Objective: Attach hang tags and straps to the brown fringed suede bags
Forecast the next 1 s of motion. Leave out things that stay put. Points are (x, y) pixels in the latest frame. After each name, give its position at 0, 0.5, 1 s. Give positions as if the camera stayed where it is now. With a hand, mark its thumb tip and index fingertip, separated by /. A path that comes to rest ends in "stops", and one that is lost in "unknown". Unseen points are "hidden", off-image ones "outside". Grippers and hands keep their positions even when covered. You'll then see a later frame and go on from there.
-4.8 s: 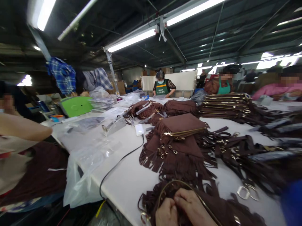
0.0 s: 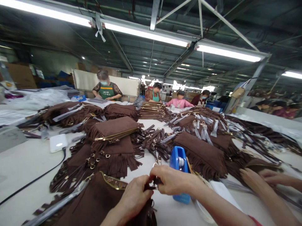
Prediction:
brown fringed suede bag: (101, 204) (106, 200) (101, 205)
left hand: (151, 193)/(154, 189) (158, 176)/(154, 183) (154, 188)/(152, 189)
right hand: (161, 187)/(153, 184) (161, 176)/(160, 177) (153, 189)/(158, 192)

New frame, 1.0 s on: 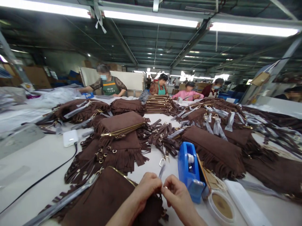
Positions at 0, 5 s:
brown fringed suede bag: (108, 201) (143, 182)
right hand: (160, 188)/(165, 191) (219, 167)/(217, 170)

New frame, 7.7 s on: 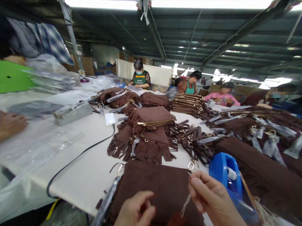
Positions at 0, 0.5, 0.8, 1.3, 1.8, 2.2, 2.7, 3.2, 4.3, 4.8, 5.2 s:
brown fringed suede bag: (158, 191) (150, 191) (153, 190) (151, 195) (153, 195) (155, 196) (151, 196) (158, 198) (157, 203) (148, 206) (144, 205)
kraft paper hang tag with string: (178, 219) hidden hidden hidden hidden hidden (164, 201) hidden (154, 206) (151, 209) (148, 212)
right hand: (190, 177)/(190, 185) (159, 191)/(161, 198) (160, 193)/(161, 198) (149, 189)/(151, 195) (129, 176)/(125, 179) (131, 176)/(128, 178) (130, 177)/(127, 181) (138, 176)/(136, 182) (123, 181)/(119, 188) (123, 201)/(123, 207) (120, 191)/(117, 196)

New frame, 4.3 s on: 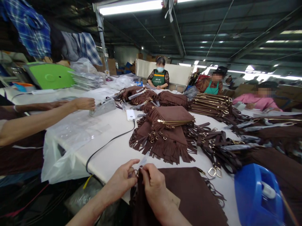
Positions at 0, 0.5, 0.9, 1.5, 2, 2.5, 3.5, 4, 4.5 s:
brown fringed suede bag: (182, 198) (175, 198) (172, 198) (170, 196) (168, 197) (170, 197) (171, 198) (172, 196) (172, 193)
kraft paper hang tag with string: (174, 201) (170, 203) (167, 204) (162, 206) (162, 206) (163, 202) (164, 195) (165, 194) (167, 193)
left hand: (138, 180)/(140, 162) (128, 183)/(130, 186) (128, 183)/(129, 187) (127, 183)/(129, 186) (127, 182)/(128, 187) (125, 186)/(128, 187) (119, 181)/(122, 184) (128, 177)/(129, 173) (136, 173)/(136, 176)
right hand: (145, 171)/(141, 176) (145, 188)/(145, 193) (143, 179)/(140, 183) (140, 179)/(137, 182) (137, 175)/(137, 178) (133, 182)/(133, 186) (134, 179)/(133, 182) (136, 177)/(135, 179) (140, 173)/(139, 175)

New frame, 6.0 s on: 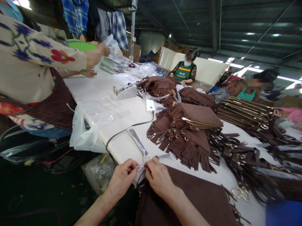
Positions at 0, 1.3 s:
left hand: (137, 169)/(137, 171) (144, 166)/(145, 167)

